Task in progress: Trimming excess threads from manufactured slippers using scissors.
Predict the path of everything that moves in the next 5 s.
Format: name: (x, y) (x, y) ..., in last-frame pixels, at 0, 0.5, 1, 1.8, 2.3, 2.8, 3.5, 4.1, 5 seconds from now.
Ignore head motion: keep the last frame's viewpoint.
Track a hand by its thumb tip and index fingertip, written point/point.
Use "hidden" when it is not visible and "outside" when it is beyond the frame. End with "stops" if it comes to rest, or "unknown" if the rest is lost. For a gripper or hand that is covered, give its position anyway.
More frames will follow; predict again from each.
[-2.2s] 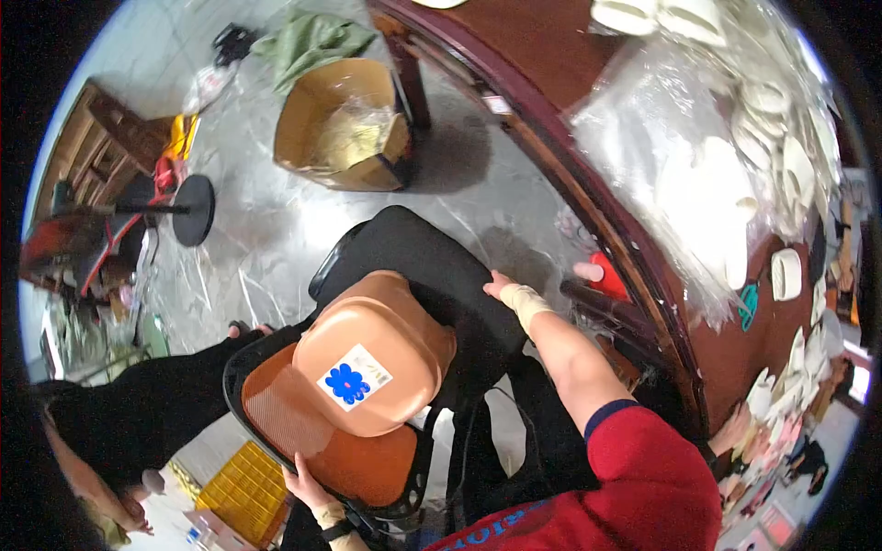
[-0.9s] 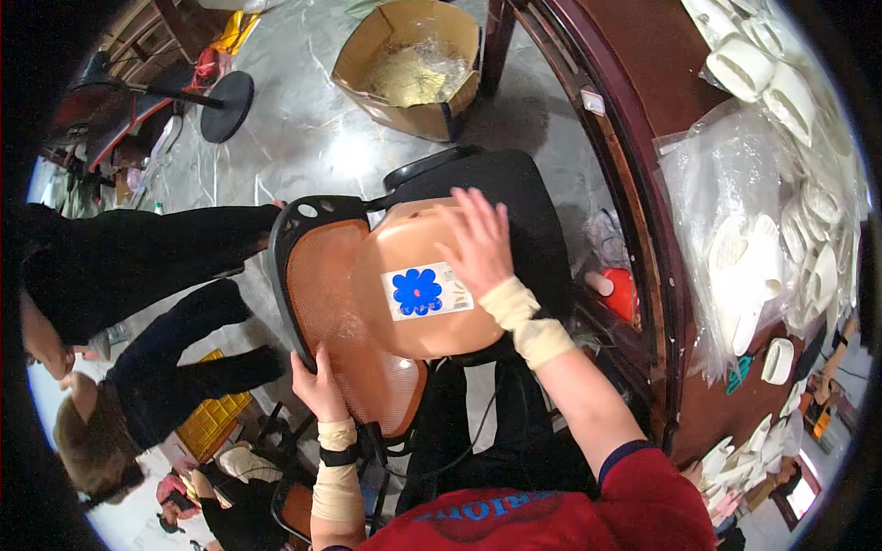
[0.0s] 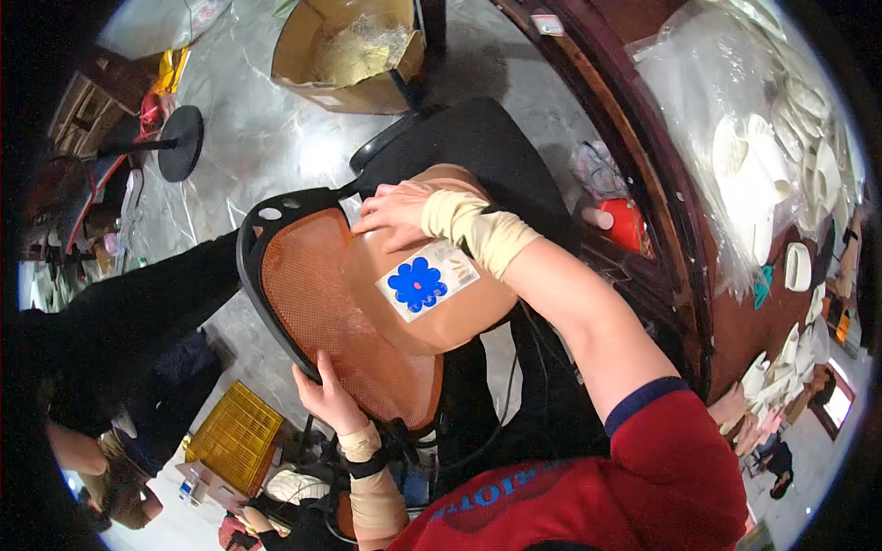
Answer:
black office chair with orange mesh back: (393, 275) (493, 311) (598, 395) (598, 395) (598, 395) hidden hidden hidden hidden
peach plastic stool with blue flower sticker: (430, 267) (432, 256) (473, 240) stops
left hand: (318, 356)/(310, 352) (310, 344)/(291, 343) (453, 410)/(453, 399) (420, 371)/(420, 349) (340, 262)/(355, 264) (285, 237)/(273, 216) (346, 106)/(355, 106) outside (647, 84)/(671, 61)
right hand: (388, 252)/(355, 235) (452, 292)/(436, 250) (571, 411)/(565, 405) (710, 332)/(732, 315) (709, 328)/(731, 312) (709, 340)/(729, 323) (699, 346)/(722, 321) (696, 339)/(709, 315) (694, 351)/(709, 324)

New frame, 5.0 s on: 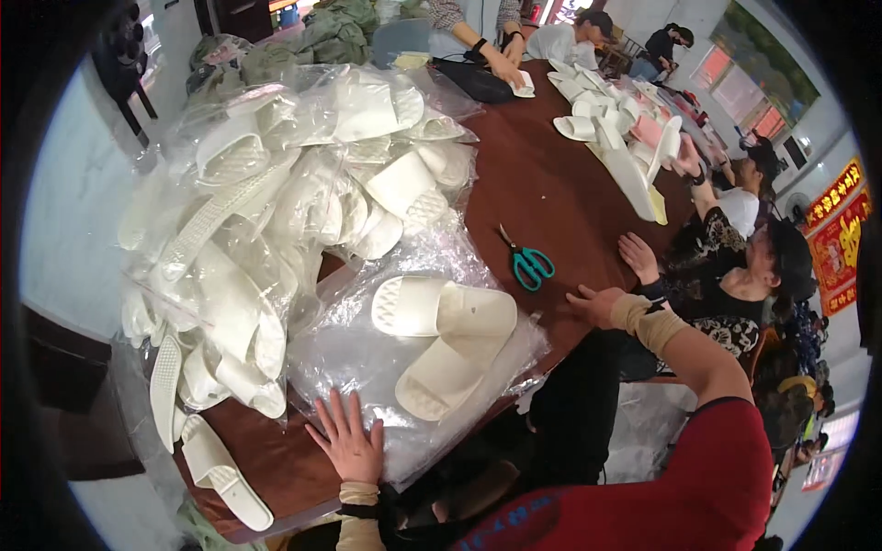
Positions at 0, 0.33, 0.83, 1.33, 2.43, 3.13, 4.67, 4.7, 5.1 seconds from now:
white slide slipper: (455, 361) (455, 361) (441, 364) (529, 335) (490, 256) (589, 203) stops
white slide slipper: (430, 307) (430, 307) (430, 307) (432, 308) (441, 200) (576, 179) stops
white slide slipper: hidden hidden hidden hidden hidden hidden (439, 388) (436, 388) (421, 385)
clear plastic bag: hidden hidden hidden hidden hidden (386, 109) (446, 351) (444, 352) (422, 355)
left hand: (379, 424)/(351, 396) (375, 407)/(351, 379) (376, 401)/(350, 375) (377, 403)/(351, 377) (373, 409)/(348, 383) (378, 413)/(350, 386) (379, 404)/(349, 378) stops
right hand: (591, 321)/(570, 298) (584, 303)/(574, 280) (432, 354)/(436, 306) (545, 369)/(541, 341) (513, 272)/(514, 252) (435, 127)/(411, 103) (441, 278)/(431, 277) (437, 284)/(426, 282) (500, 344)/(486, 339)

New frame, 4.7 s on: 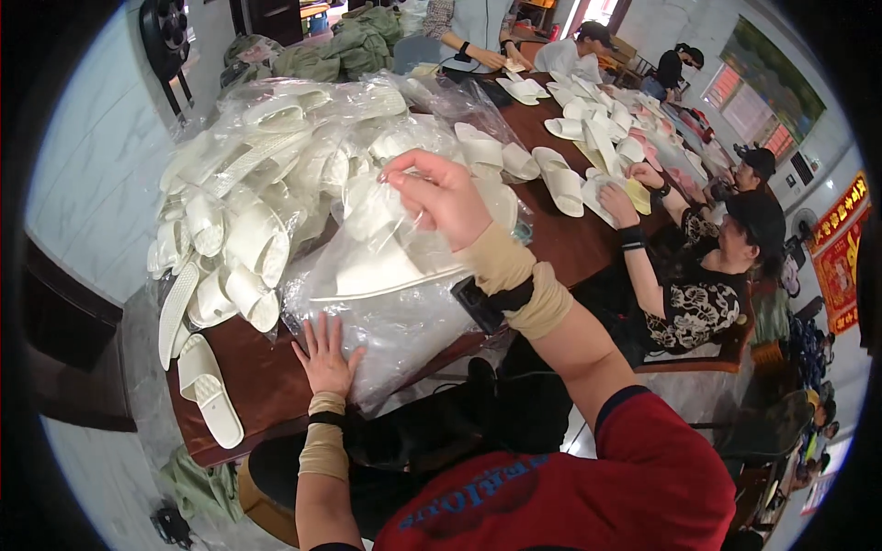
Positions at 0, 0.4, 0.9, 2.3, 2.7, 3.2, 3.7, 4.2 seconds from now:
white slide slipper: (389, 271) (396, 316) (400, 313) (377, 319) (361, 318) (395, 308) (398, 300) (415, 321)
white slide slipper: (380, 211) (404, 255) (408, 251) (392, 257) (372, 257) (372, 260) (373, 256) (374, 282)
clear plastic bag: (397, 241) (395, 290) (401, 288) (403, 282) (395, 285) (405, 281) (386, 283) (386, 303)
right hand: (392, 185)/(387, 187) (463, 283)/(452, 280) (461, 262)/(466, 254) (384, 284)/(383, 271) (380, 274)/(369, 261) (395, 270)/(382, 261) (387, 283)/(379, 267) (397, 297)/(383, 289)

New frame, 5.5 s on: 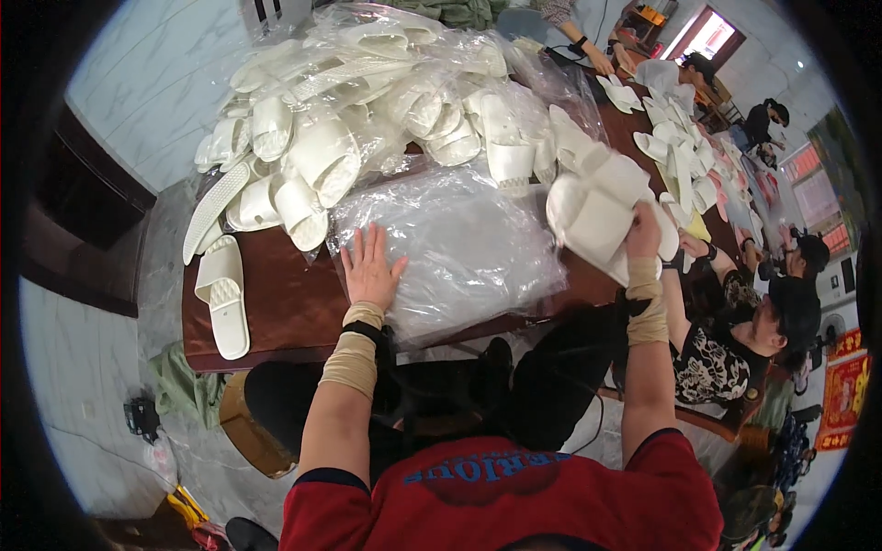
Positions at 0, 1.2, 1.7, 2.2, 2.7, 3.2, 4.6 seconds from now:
teal-handled scissors: (570, 221) (570, 221) (570, 221) (556, 236) (527, 266) (519, 235) (554, 238)
white slide slipper: (613, 234) (474, 292) stops
white slide slipper: (620, 186) (457, 236) stops
left hand: (400, 260)/(378, 229) (391, 259)/(370, 230) (486, 264)/(484, 257) (469, 264)/(472, 259) (468, 263)/(469, 264) (476, 262)/(479, 265) (218, 446)/(211, 447)
right hand: (622, 214)/(623, 205) (502, 238)/(496, 240) (532, 212)/(529, 217) (558, 245)/(568, 230) (537, 284)/(540, 244) (524, 250)/(534, 223) (516, 250)/(514, 254)

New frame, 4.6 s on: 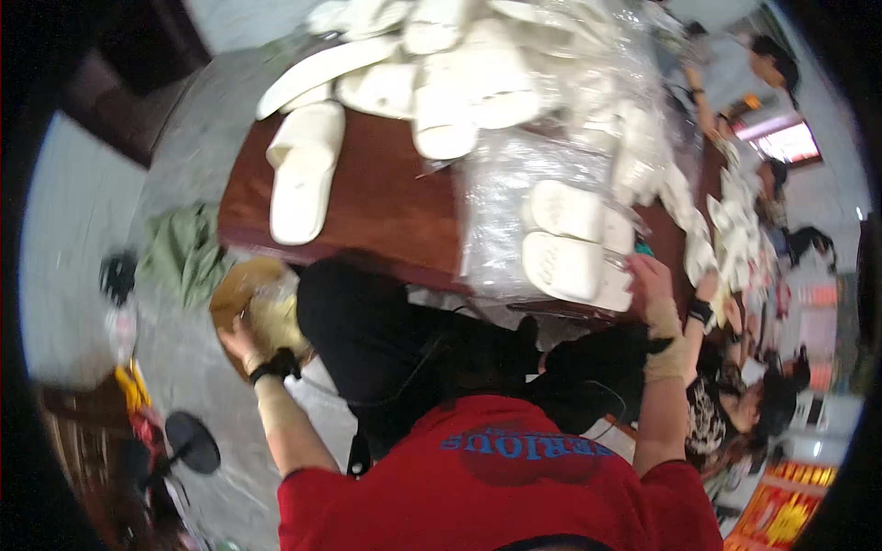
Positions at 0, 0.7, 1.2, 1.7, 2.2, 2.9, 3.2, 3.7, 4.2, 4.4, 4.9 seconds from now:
white slide slipper: (576, 271) (644, 291) (659, 242) (617, 223) (729, 270) (704, 268) stops
white slide slipper: (579, 216) (579, 216) (579, 216) (622, 244) (717, 291) (707, 292) stops
white slide slipper: (703, 194) (703, 194) (703, 194) (703, 194) (703, 194) (725, 181) (712, 199) (596, 227) (572, 225) (565, 222) (547, 234)
white slide slipper: (717, 226) (717, 226) (717, 226) (717, 226) (717, 226) (717, 212) (695, 216) (650, 223) (626, 225) (619, 222) (595, 250)
clear plastic bag: (715, 171) (715, 171) (715, 171) (715, 171) (715, 171) (725, 171) (705, 196) (614, 222) (595, 221) (590, 219) (575, 232)
left hand: (238, 310)/(229, 308) (554, 237)/(556, 204) (544, 245)/(545, 208) (543, 243)/(545, 208) (538, 245)/(544, 216) (535, 244)/(539, 215) (537, 243)/(542, 215) (536, 248)/(547, 222) (534, 252)/(544, 225) stops
right hand: (639, 261)/(632, 262) (662, 297)/(666, 293) (653, 271)/(655, 266) (638, 264)/(642, 257) (720, 255)/(724, 251) (737, 208)/(738, 205) (714, 178)/(714, 164) (686, 215)/(681, 218) (640, 228)/(632, 215) (633, 227)/(635, 212) (615, 241)/(605, 228)

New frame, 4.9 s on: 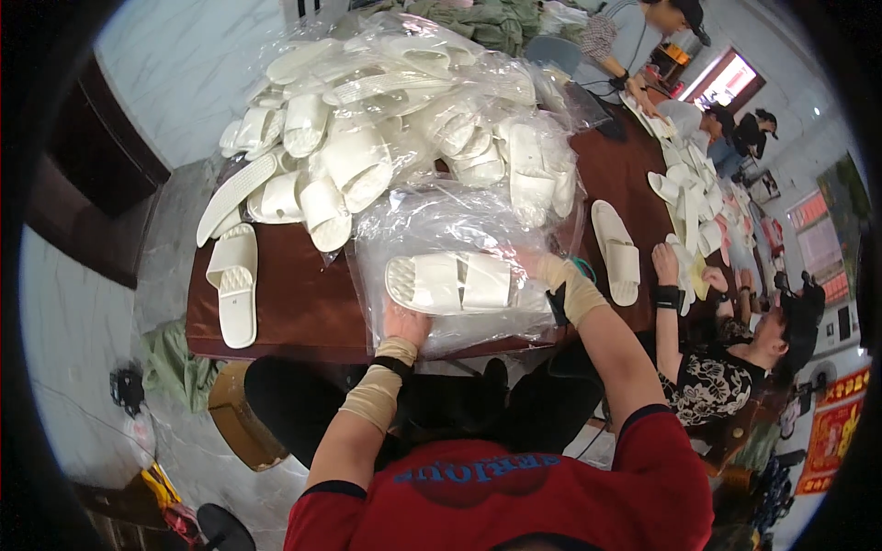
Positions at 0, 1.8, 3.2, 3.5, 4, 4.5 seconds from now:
teal-handled scissors: (583, 269) (583, 269) (564, 266) (589, 269) (480, 319) (477, 303)
white slide slipper: (441, 284) (582, 237) (419, 299) stops
white slide slipper: (491, 281) (620, 258) (490, 269) stops
right hand: (511, 263)/(498, 254) (642, 252)/(633, 228) (566, 279)/(572, 261) (579, 269)/(592, 254) (483, 287)/(456, 316) (470, 285)/(456, 292)

